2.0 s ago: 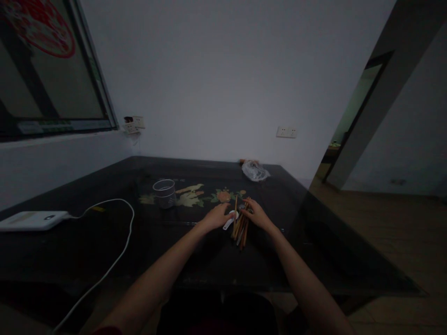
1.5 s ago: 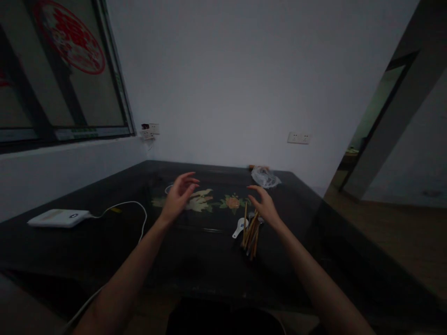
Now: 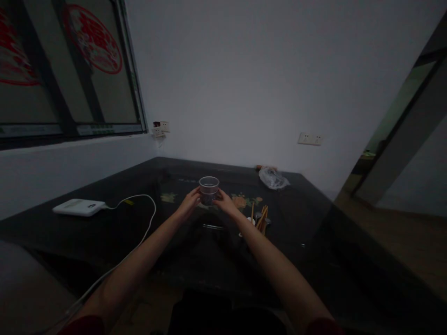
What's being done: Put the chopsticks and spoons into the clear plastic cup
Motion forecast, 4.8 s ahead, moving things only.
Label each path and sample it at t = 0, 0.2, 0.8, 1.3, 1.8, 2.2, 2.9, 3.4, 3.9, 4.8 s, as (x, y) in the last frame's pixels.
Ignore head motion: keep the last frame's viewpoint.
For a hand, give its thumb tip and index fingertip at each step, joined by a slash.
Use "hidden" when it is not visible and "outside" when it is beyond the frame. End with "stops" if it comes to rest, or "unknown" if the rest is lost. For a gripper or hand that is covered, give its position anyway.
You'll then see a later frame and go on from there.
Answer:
clear plastic cup: (209, 190) (229, 192) (236, 204) stops
pair of wooden chopsticks: (257, 221) (257, 221) (257, 221) (257, 221) (257, 221) (257, 221) (257, 221) (263, 230) (264, 229) (267, 228)
left hand: (202, 196)/(206, 187) (221, 199)/(224, 189) (234, 212)/(231, 199) (236, 216)/(232, 201) (235, 212)/(228, 195) (218, 190)/(219, 190) (240, 223)/(235, 230) (239, 228)/(233, 235) (238, 232)/(237, 236) (238, 231)/(237, 235)
right hand: (212, 201)/(212, 188) (233, 204)/(233, 191) (241, 215)/(241, 200) (240, 219)/(243, 203) (243, 218)/(245, 202) (265, 209)/(263, 207) (259, 213)/(263, 213) (249, 217)/(258, 214) (255, 219)/(258, 214) (261, 219)/(261, 212)

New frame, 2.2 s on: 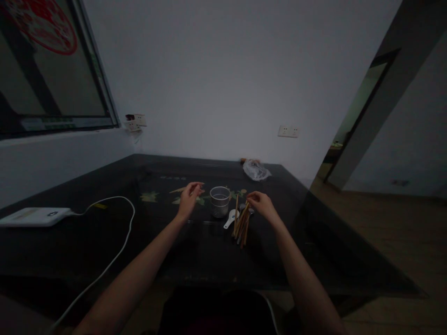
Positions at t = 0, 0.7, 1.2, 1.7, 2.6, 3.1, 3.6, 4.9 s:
pair of wooden chopsticks: (238, 219) (238, 219) (242, 221) (243, 220) (246, 219) (249, 212) (235, 203) (225, 203)
left hand: (200, 187)/(202, 186) (224, 217)/(220, 224) (224, 222)/(218, 229) (224, 225)/(222, 230) (223, 225)/(222, 228) (224, 224)/(221, 228) (224, 211)/(224, 216) (225, 214)/(226, 215)
right hand: (248, 201)/(247, 199) (243, 205)/(247, 205) (234, 210)/(242, 206) (239, 211)/(242, 206) (245, 211)/(245, 204) (247, 206)/(250, 193) (236, 199)/(236, 193) (225, 204)/(223, 203)

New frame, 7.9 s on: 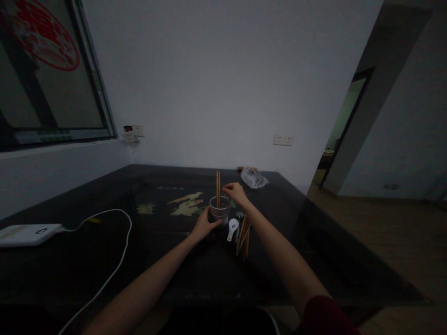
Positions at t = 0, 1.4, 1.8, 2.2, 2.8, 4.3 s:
pair of wooden chopsticks: (242, 235) (242, 235) (242, 235) (248, 228) (248, 228) (247, 231)
long metal spoon: (243, 240) (248, 237) (247, 239) (249, 239) (256, 240) (260, 240)
left hand: (222, 221)/(216, 207) (241, 251)/(243, 252) (241, 254)/(238, 251) (240, 249)/(236, 249) (249, 259)/(243, 254) (248, 224)/(247, 222)
right hand: (223, 189)/(222, 189) (254, 226)/(248, 224) (253, 227)/(248, 225) (253, 226)/(248, 224) (258, 226)/(253, 226) (261, 221)/(256, 220)

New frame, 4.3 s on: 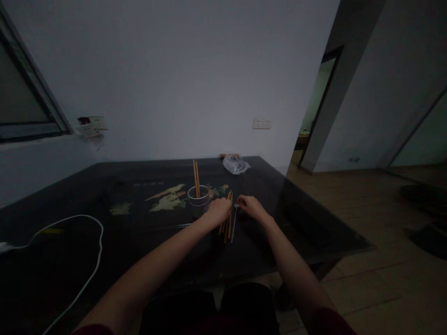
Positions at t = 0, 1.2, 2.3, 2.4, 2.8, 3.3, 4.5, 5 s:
pair of wooden chopsticks: (226, 216) (227, 215) (228, 190) (227, 189) (209, 185) (198, 192) (199, 195) (199, 196)
left hand: (229, 209)/(228, 207) (230, 206)/(227, 203) (230, 189)/(227, 192) (227, 189)/(224, 193) (210, 186)/(206, 190) (199, 193)/(196, 192) (201, 197)/(200, 197) (198, 195)/(198, 196)
right hand: (242, 204)/(237, 204) (241, 202)/(238, 202) (228, 207)/(227, 207) (224, 207)/(224, 207) (208, 204)/(206, 204) (195, 211)/(195, 209) (199, 217)/(200, 219) (201, 216)/(202, 216)

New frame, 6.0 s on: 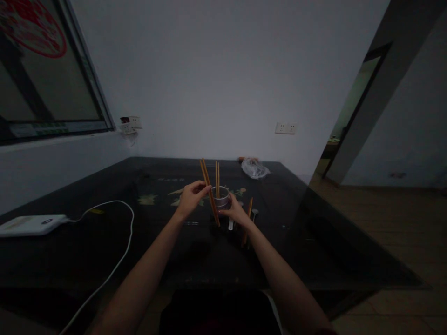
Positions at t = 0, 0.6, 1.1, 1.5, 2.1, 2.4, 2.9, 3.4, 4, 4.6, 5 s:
pair of wooden chopsticks: (210, 194) (206, 163) (209, 172) (211, 179) (213, 181) stops
left hand: (212, 188)/(210, 189) (209, 161)/(207, 163) (211, 168)/(210, 170) (214, 177)/(212, 177) (216, 181)/(215, 182) stops

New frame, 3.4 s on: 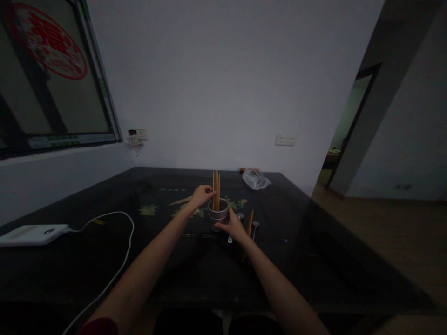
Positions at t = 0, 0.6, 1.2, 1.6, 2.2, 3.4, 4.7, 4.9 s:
left hand: (217, 192)/(215, 195) (216, 193)/(215, 194) (216, 193)/(215, 193) (216, 193)/(214, 194) (218, 195)/(216, 194) (204, 207)/(207, 205) (242, 267)/(249, 258) (242, 266)/(251, 258)
right hand: (215, 226)/(223, 202) (215, 226)/(223, 203) (215, 225)/(223, 202) (215, 226)/(223, 202) (215, 226)/(223, 202) (218, 227)/(224, 202) (249, 214)/(255, 214) (247, 215)/(254, 213)

